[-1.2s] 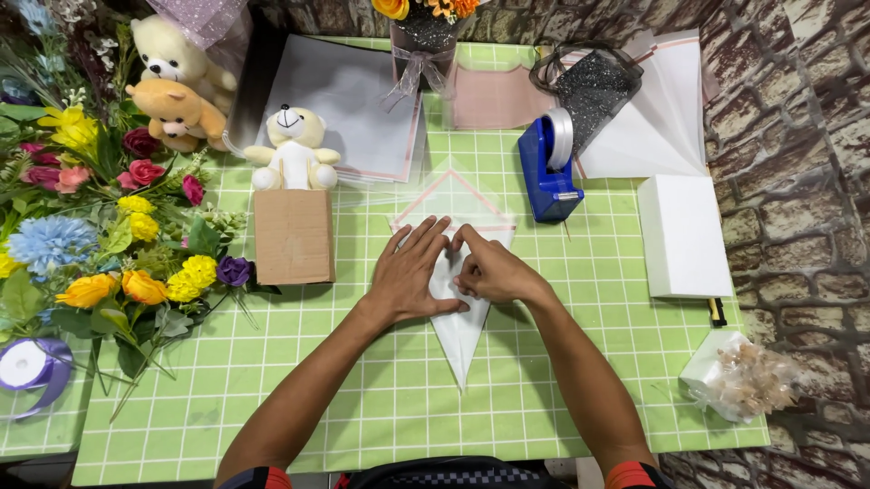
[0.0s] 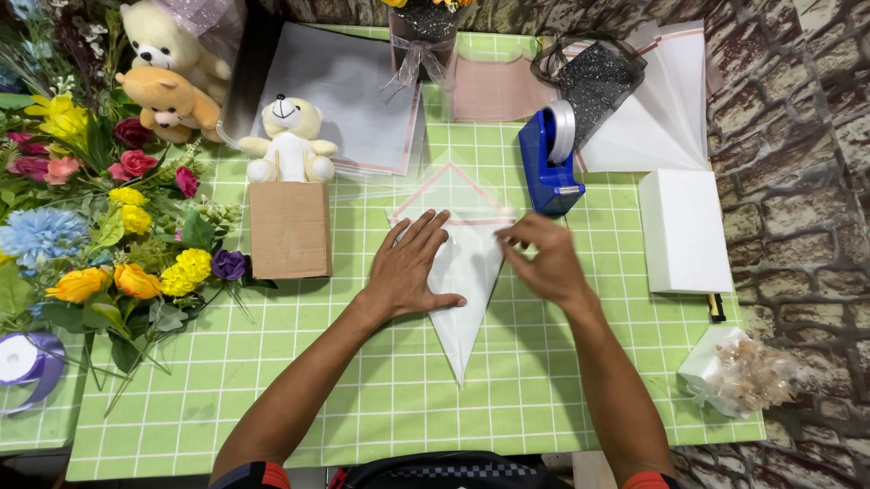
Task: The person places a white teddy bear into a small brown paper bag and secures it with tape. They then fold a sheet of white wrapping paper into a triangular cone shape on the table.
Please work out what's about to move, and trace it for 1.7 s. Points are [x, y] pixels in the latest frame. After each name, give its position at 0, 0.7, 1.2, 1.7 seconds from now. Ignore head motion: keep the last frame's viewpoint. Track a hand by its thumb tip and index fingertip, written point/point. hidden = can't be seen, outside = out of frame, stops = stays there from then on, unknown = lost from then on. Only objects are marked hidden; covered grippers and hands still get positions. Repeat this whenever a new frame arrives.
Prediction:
strip of clear tape: hidden [569, 177] [572, 215] [463, 299]
right hand: [504, 246]/[493, 236] [565, 178]/[561, 182] [575, 217]/[575, 218] [454, 336]/[467, 277]

